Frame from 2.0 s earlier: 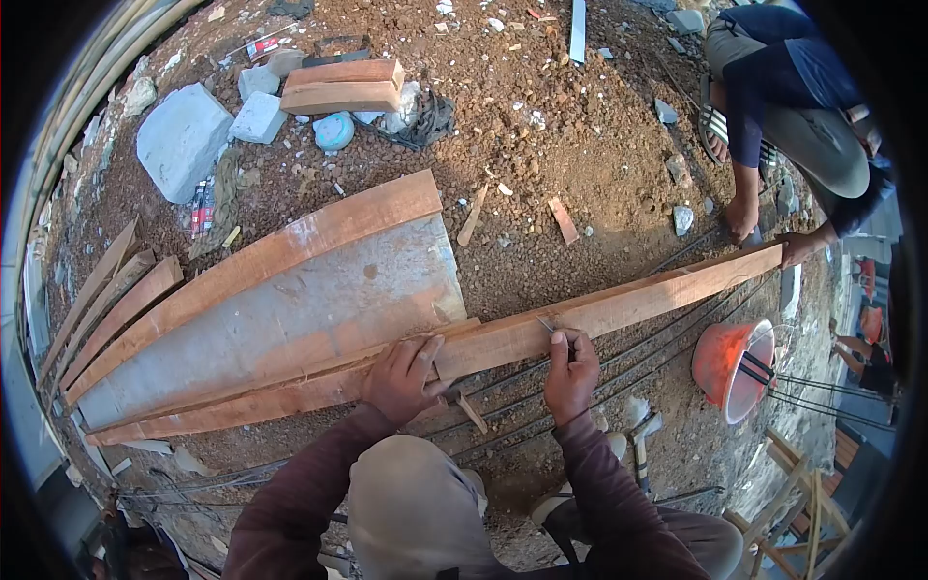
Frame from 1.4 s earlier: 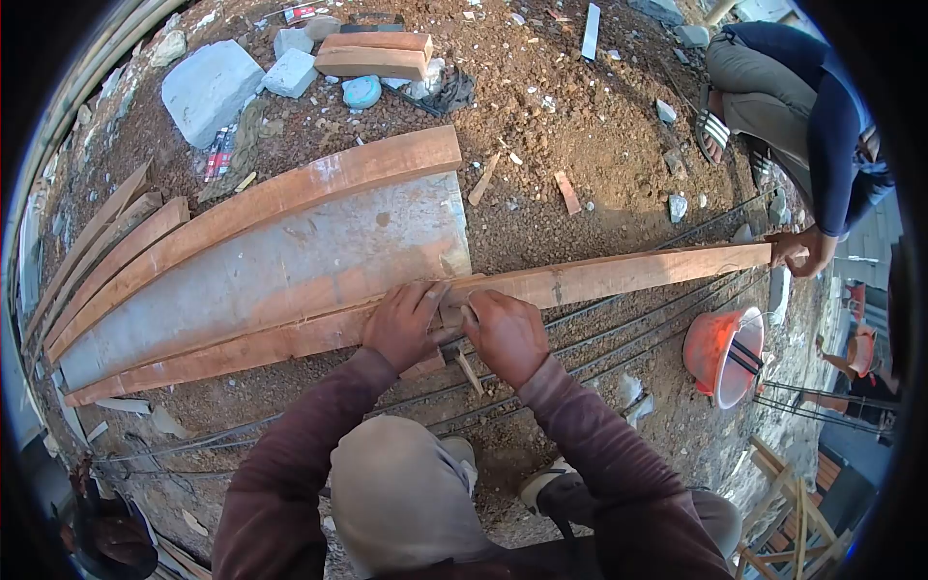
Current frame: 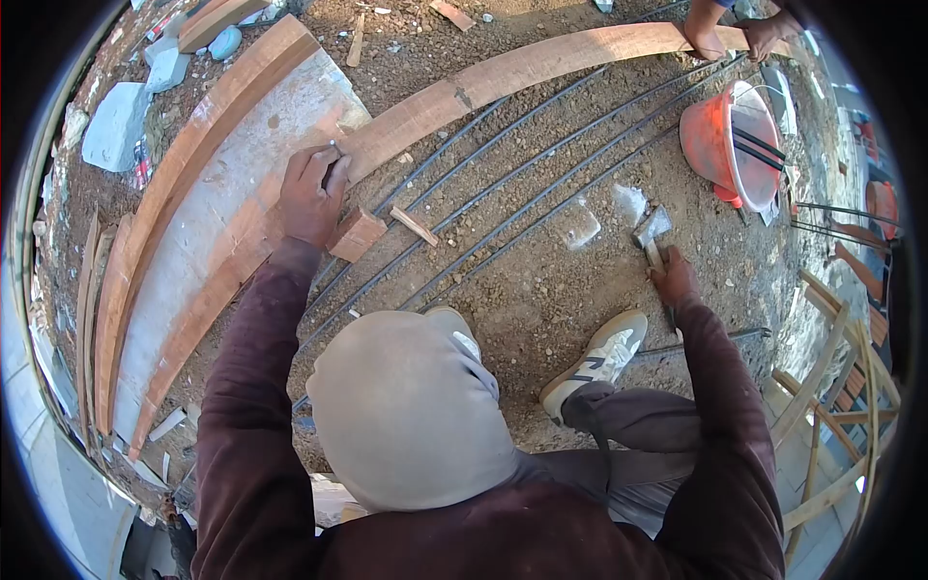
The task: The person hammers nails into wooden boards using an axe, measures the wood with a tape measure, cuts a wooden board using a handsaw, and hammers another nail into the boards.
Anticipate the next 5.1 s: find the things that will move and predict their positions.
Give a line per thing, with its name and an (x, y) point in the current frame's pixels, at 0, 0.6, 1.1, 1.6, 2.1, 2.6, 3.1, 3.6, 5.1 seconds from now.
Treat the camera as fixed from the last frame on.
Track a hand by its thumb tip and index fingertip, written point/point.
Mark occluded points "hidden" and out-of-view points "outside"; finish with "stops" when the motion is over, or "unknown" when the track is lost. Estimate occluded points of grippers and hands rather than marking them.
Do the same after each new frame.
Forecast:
axe with wooden handle: (651, 246) (541, 218) (408, 167) (389, 177) (436, 155) (441, 160) (481, 133) (456, 166) (427, 118)
long spliced wooden board: (355, 151) (337, 159) stops
left hand: (346, 163)/(338, 155) (347, 163)/(339, 152) (346, 164)/(340, 155) (344, 165)/(340, 155) (348, 170)/(339, 153) (364, 184)/(334, 142) stops
right hand: (650, 272)/(664, 254) (528, 254)/(537, 253) (411, 207)/(420, 142) (406, 222)/(409, 158) (441, 200)/(453, 143) (444, 199)/(455, 181) (442, 200)/(435, 204) (395, 224)/(412, 208) (428, 176)/(448, 174)

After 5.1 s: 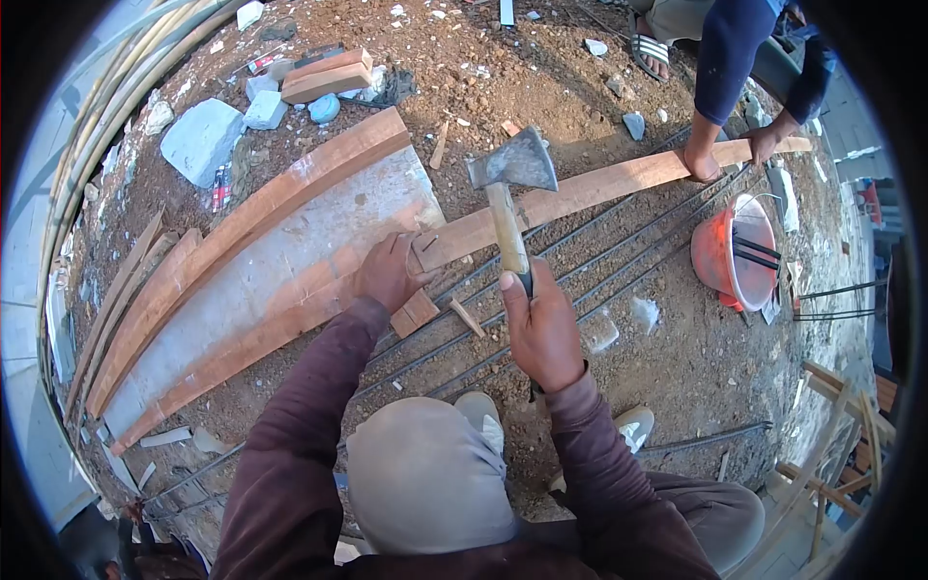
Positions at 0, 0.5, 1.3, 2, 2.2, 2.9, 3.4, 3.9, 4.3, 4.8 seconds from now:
axe with wooden handle: (510, 235) (511, 231) (487, 253) (487, 254) (524, 221) (505, 259) (467, 276) (465, 256) (462, 260) (480, 232)
left hand: (435, 276)/(416, 235) (431, 275)/(414, 234) (436, 273)/(414, 231) (436, 276)/(415, 235) (435, 279)/(416, 237) (403, 301)/(366, 253) (396, 293)/(361, 260) (393, 292)/(361, 259) stops
right hand: (508, 278)/(518, 279) (502, 280)/(512, 280) (490, 293)/(503, 294) (490, 293)/(500, 289) (520, 269)/(530, 272) (489, 299)/(500, 289) (469, 309)/(484, 301) (474, 297)/(494, 294) (470, 301)/(490, 297) (472, 294)/(491, 285)

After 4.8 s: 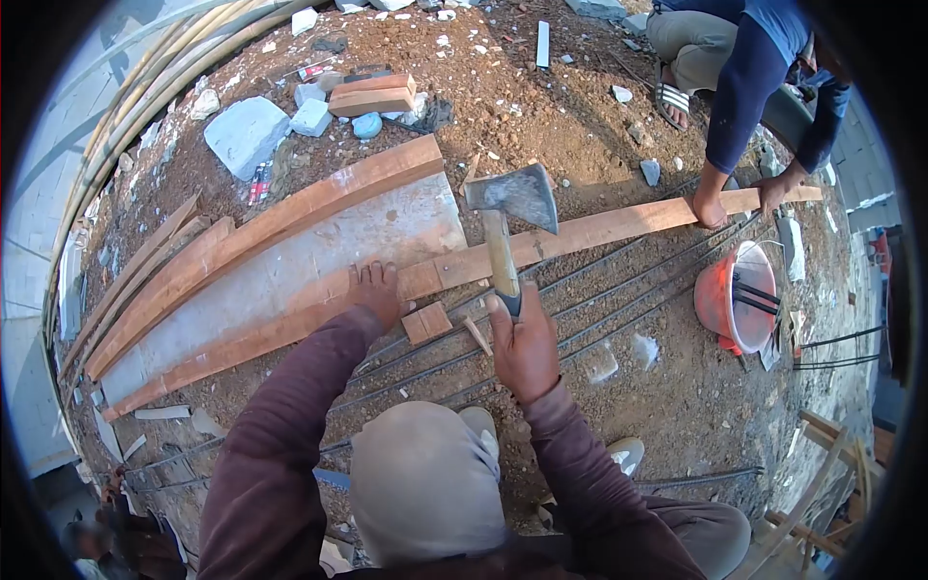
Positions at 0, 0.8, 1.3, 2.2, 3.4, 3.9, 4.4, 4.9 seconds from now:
axe with wooden handle: (500, 254) (499, 288) (492, 286) (439, 305) (384, 326) (617, 351) (655, 400) (655, 400)
left hand: (413, 306)/(389, 265) (410, 304)/(389, 263) (400, 321)/(375, 263) (297, 310)/(271, 295) (292, 311)/(274, 295) (287, 311)/(276, 294) (423, 244)/(411, 224) (640, 344)/(637, 308)
right hand: (488, 307)/(504, 302) (478, 320)/(495, 316) (501, 327)/(515, 320) (437, 337)/(434, 352) (390, 350)/(406, 340) (655, 376)/(665, 357) (735, 357)/(736, 358) (732, 303)/(728, 303)

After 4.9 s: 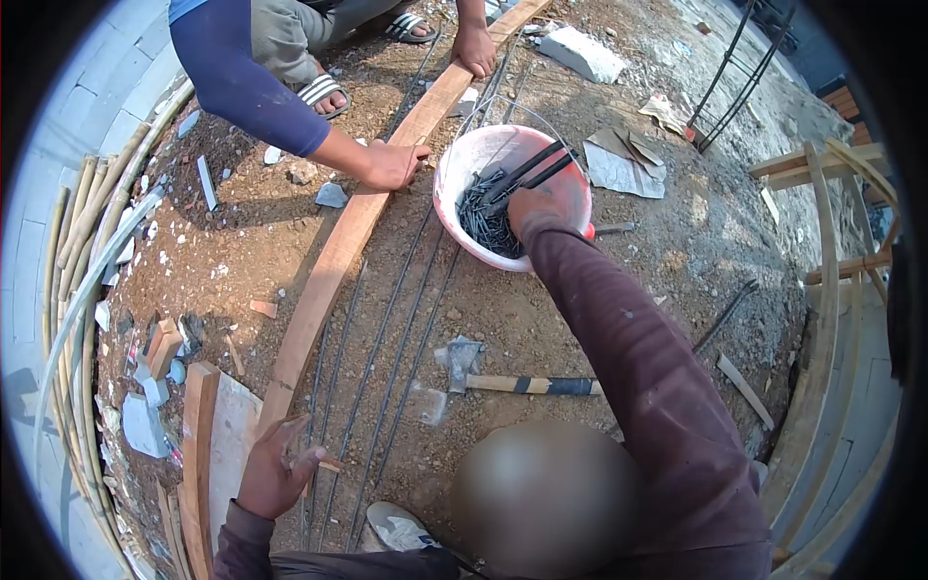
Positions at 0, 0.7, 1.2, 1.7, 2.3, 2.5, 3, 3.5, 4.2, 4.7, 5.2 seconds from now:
axe with wooden handle: (510, 383) (510, 383) (490, 378) (502, 370) (291, 428) (282, 435) (268, 428) (297, 421) (287, 437) (295, 435) (286, 431)
steel nail: hidden (360, 440) (247, 424) (259, 422) (260, 428) stops
left hand: (322, 456)/(307, 422) (354, 477)/(368, 465) (249, 439)/(250, 439) (260, 431)/(258, 426) (257, 437)/(256, 429) (258, 438)/(257, 430) (259, 439)/(259, 431) (280, 451)/(251, 431) stops
right hand: (518, 207)/(519, 208) (374, 456)/(389, 459) (476, 398)/(477, 372) (513, 413)/(522, 397) (301, 468)/(312, 461) (291, 473)/(301, 463) (270, 475)/(271, 456) (301, 470)/(305, 455) (295, 476)/(307, 464) (299, 470)/(317, 457) (294, 468)/(314, 461)

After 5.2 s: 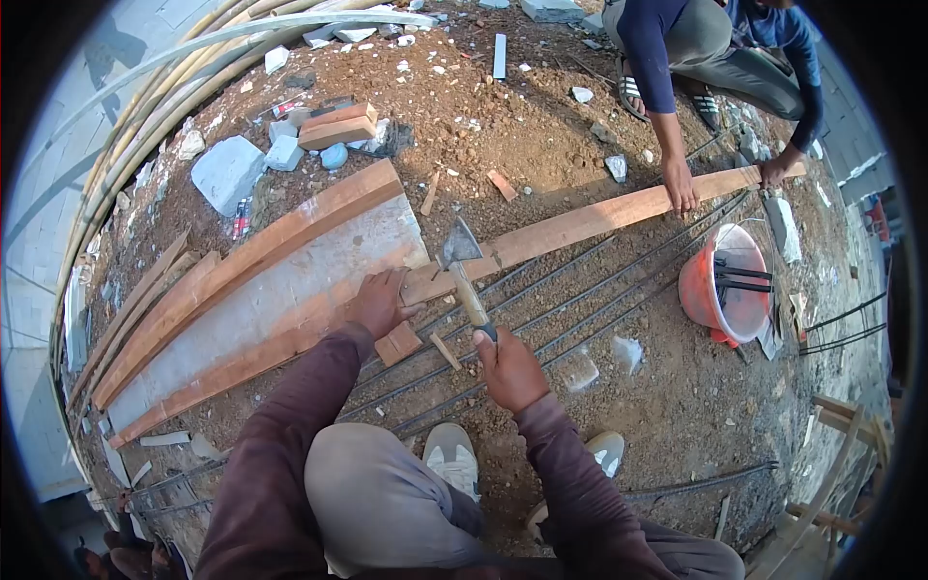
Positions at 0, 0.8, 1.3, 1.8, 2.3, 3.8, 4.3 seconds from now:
axe with wooden handle: (468, 296) (515, 287) (458, 308) (459, 310) (471, 283) (430, 318) (510, 320)
left hand: (419, 311)/(403, 272) (419, 314)/(406, 274) (417, 309)/(403, 272) (417, 305)/(405, 266) (413, 317)/(400, 272) (379, 356)/(336, 294) (377, 341)/(332, 295)
right hand: (477, 334)/(489, 343) (484, 332)/(499, 327) (469, 341)/(486, 344) (461, 344)/(479, 348) (466, 322)/(486, 324) (435, 346)/(456, 342) (528, 354)/(549, 341)

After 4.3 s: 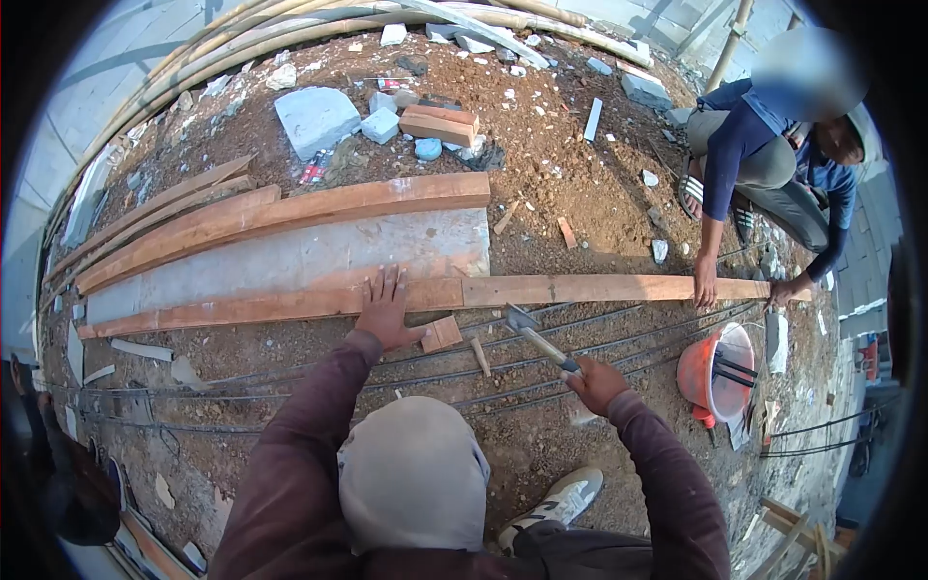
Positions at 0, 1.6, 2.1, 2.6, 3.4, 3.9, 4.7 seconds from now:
axe with wooden handle: (547, 347) (617, 425) (617, 425) (617, 425) (617, 425) (617, 425) hidden
light blue tape measure: (428, 148) (428, 148) (428, 148) (439, 132) (474, 339) (470, 386) (574, 320)
left hand: (426, 328)/(401, 272) (442, 329)/(440, 315) unknown
right hand: (563, 377)/(578, 373) (693, 406)/(700, 398) unknown

